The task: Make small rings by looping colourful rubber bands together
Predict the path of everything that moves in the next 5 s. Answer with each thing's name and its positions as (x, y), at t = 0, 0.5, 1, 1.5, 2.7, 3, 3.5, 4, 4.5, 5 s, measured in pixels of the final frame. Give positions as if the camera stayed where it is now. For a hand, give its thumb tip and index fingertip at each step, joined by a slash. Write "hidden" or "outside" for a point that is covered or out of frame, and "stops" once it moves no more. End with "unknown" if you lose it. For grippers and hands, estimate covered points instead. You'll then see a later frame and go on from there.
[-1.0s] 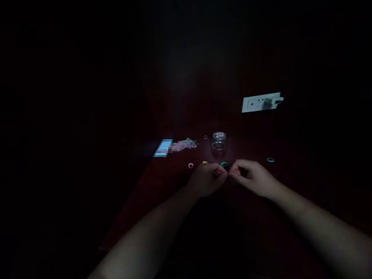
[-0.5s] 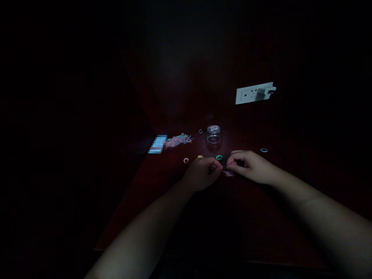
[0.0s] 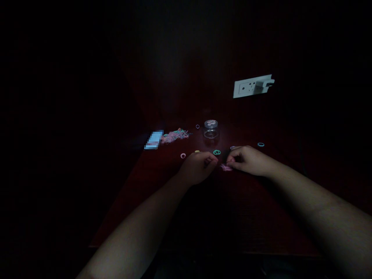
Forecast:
small light purple rubber band: hidden hidden hidden hidden hidden hidden (174, 139) (182, 139) (220, 150) (222, 155)
left hand: (216, 161)/(217, 163) (213, 159)/(215, 161) (178, 149)/(177, 144) (176, 147)/(175, 142) (172, 142)/(173, 139) (173, 141)/(173, 140) (176, 140)/(174, 139) (182, 140)/(182, 139) (221, 150)/(221, 150) (221, 156)/(221, 155)
right hand: (228, 164)/(229, 167) (227, 160)/(230, 164) (227, 163)/(228, 167) (226, 159)/(231, 166) (227, 154)/(232, 161) (227, 153)/(233, 161) (227, 152)/(233, 161) (226, 153)/(233, 161) (224, 155)/(221, 146) (223, 155)/(221, 157)

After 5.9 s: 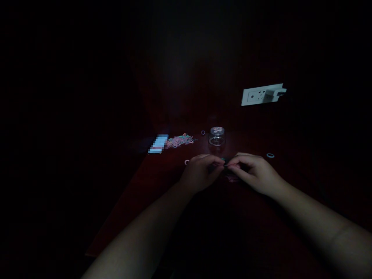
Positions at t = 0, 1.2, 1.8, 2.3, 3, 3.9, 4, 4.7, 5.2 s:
small light purple rubber band: (226, 166) (228, 167) (228, 171) (229, 171) (227, 172) (233, 166) (231, 168) (257, 164) (257, 169)
left hand: (223, 167)/(226, 164) (223, 168)/(224, 168) (224, 171)/(224, 173) (224, 171)/(225, 172) (223, 174)/(224, 175) (223, 171)/(223, 173) (228, 175)/(225, 170) (224, 172)/(223, 175) (224, 173)/(223, 175)
right hand: (229, 166)/(228, 170) (240, 158)/(238, 160) (254, 145)/(253, 147) (230, 176)/(231, 174) (227, 174)/(230, 178) (236, 166)/(238, 170) (234, 169)/(236, 173) (265, 163)/(262, 166) (264, 169)/(258, 171)

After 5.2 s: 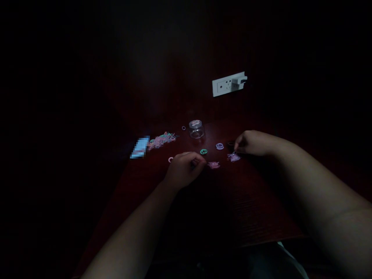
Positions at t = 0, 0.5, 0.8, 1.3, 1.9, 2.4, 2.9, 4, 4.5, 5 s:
left hand: (203, 162)/(204, 164) (201, 160)/(200, 162) (195, 156)/(195, 158) (148, 145)/(153, 141) (157, 151)/(161, 145) (167, 149)/(163, 144) (160, 147)/(159, 144) (163, 150)/(162, 145) (160, 147)/(159, 146) (159, 147)/(161, 145)
right hand: (239, 151)/(235, 154) (241, 151)/(236, 153) (240, 150)/(236, 153) (229, 138)/(233, 143) (224, 137)/(233, 144) (220, 139)/(231, 146) (219, 141)/(229, 147) (217, 142)/(226, 149) stops

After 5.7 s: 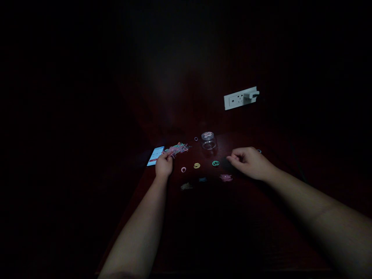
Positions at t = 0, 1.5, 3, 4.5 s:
small pink rubber band: (169, 155) (180, 152) (218, 166) (217, 166)
left hand: (171, 157)/(173, 153) (181, 153)/(181, 153) (216, 169)/(215, 167) (213, 169)/(212, 170)
right hand: (227, 159)/(237, 165) (225, 163)/(231, 166) (223, 168)/(224, 169) (222, 168)/(226, 169)

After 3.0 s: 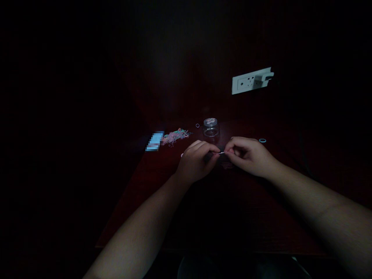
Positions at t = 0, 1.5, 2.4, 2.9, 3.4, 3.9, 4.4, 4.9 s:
small pink rubber band: (222, 153) (221, 153) (221, 154) (220, 159) (221, 161) (220, 162) (220, 161) (223, 163)
left hand: (220, 156)/(218, 154) (216, 155)/(215, 157) (215, 157)/(215, 158) (218, 160)/(217, 161) (217, 163)/(217, 164) stops
right hand: (227, 155)/(228, 156) (226, 155)/(230, 156) (225, 158)/(225, 153) (223, 160)/(224, 162) (223, 161)/(225, 165) (223, 161)/(224, 165) (224, 161)/(225, 162) (228, 162)/(227, 161)

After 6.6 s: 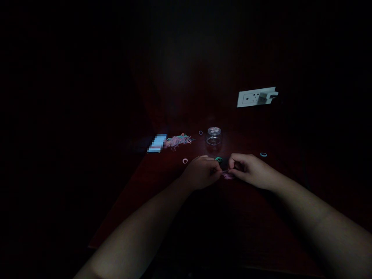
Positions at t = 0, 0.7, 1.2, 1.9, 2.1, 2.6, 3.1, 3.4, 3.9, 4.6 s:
small pink rubber band: hidden hidden hidden hidden hidden hidden hidden hidden (178, 149) (220, 164)
left hand: (220, 172)/(219, 175) (222, 175)/(220, 177) (222, 174)/(220, 175) (210, 161)/(209, 164) (210, 163)/(210, 165) (174, 149)/(178, 147) (173, 156)/(176, 150) (174, 155)/(176, 149) (179, 150)/(180, 149) (216, 165)/(217, 163)
right hand: (229, 171)/(234, 172) (230, 170)/(231, 173) (228, 174)/(228, 176) (231, 171)/(232, 177) (232, 171)/(233, 176) (237, 154)/(234, 159) (241, 149)/(238, 154) (240, 149)/(238, 153) (240, 149)/(237, 154) (223, 167)/(223, 169)

